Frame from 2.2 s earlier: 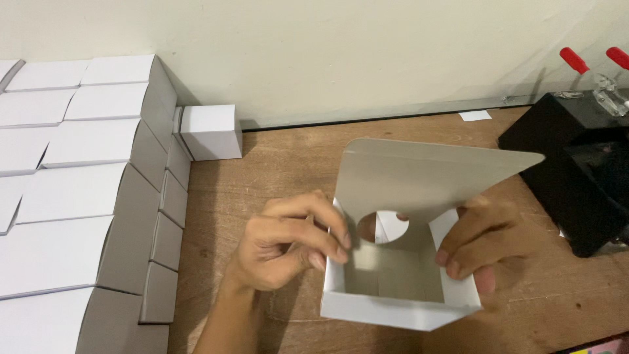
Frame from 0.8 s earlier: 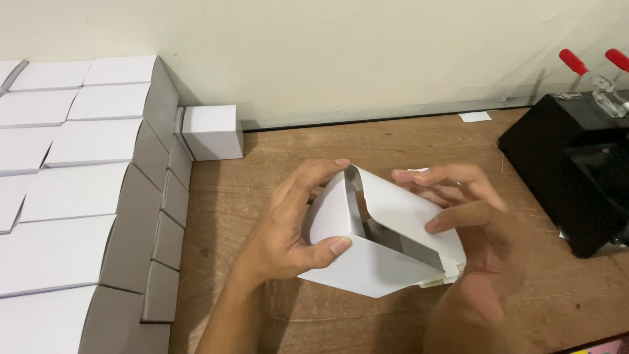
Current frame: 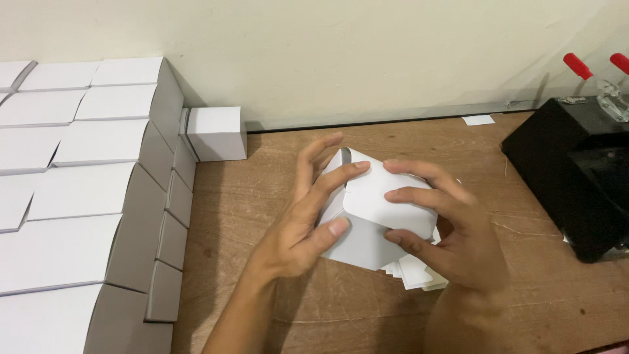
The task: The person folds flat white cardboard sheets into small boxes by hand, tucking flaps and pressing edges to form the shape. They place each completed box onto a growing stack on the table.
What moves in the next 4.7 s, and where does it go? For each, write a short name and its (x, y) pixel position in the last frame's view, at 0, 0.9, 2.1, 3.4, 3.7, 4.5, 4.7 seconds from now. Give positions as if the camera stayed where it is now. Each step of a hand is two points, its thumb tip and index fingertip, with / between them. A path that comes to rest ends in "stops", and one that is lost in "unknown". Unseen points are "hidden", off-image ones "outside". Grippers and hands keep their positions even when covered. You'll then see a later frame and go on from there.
small white cardboard box: (375, 211) (365, 226) (341, 240) (372, 214) (366, 210) (362, 212) (361, 213)
left hand: (342, 220)/(365, 169) (357, 237)/(347, 155) (341, 196)/(326, 211) (361, 247)/(340, 157) (357, 246)/(331, 153) (343, 232)/(356, 199) (338, 231)/(360, 210)
right hand: (390, 232)/(389, 199) (392, 204)/(391, 172) (383, 196)/(368, 195) (448, 220)/(460, 187) (409, 230)/(413, 221) (400, 245)/(408, 225) (396, 244)/(407, 224)

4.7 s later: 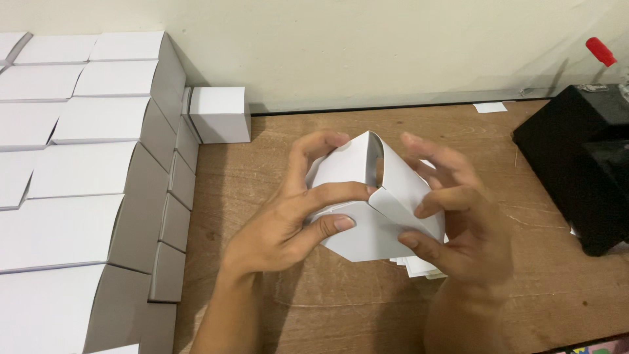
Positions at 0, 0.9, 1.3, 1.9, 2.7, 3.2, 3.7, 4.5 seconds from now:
small white cardboard box: (371, 200) (363, 189) (362, 188) (350, 167) (250, 196) (215, 147) (211, 140) (219, 145)
left hand: (347, 218)/(371, 197) (359, 217)/(360, 173) (347, 209)/(369, 182) (304, 190)/(303, 169) (243, 217)/(242, 191) (240, 184)/(211, 148) (238, 181)/(201, 141) (423, 262)/(421, 226)
right hand: (408, 234)/(420, 213) (393, 225)/(375, 192) (381, 245)/(363, 195) (387, 209)/(392, 189) (269, 216)/(269, 199) (233, 161)/(230, 150) (228, 160)/(224, 137) (422, 248)/(437, 226)

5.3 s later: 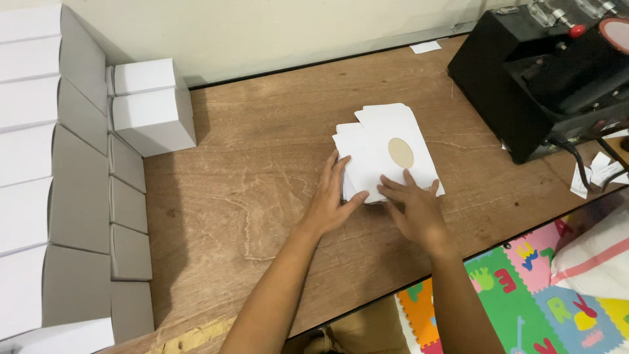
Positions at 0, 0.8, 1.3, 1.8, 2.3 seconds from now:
flat white cardboard box blank with oval cutout: (388, 154) (391, 151) (394, 139) (367, 125) (321, 122)
left hand: (368, 194)/(351, 156) (364, 194)/(347, 154) (360, 189)/(340, 157) (329, 168)/(297, 151) (282, 125)/(252, 97)
right hand: (388, 206)/(375, 190) (393, 190)/(391, 187) (427, 163)/(429, 167) (414, 142)/(442, 131) (355, 155)/(360, 143)

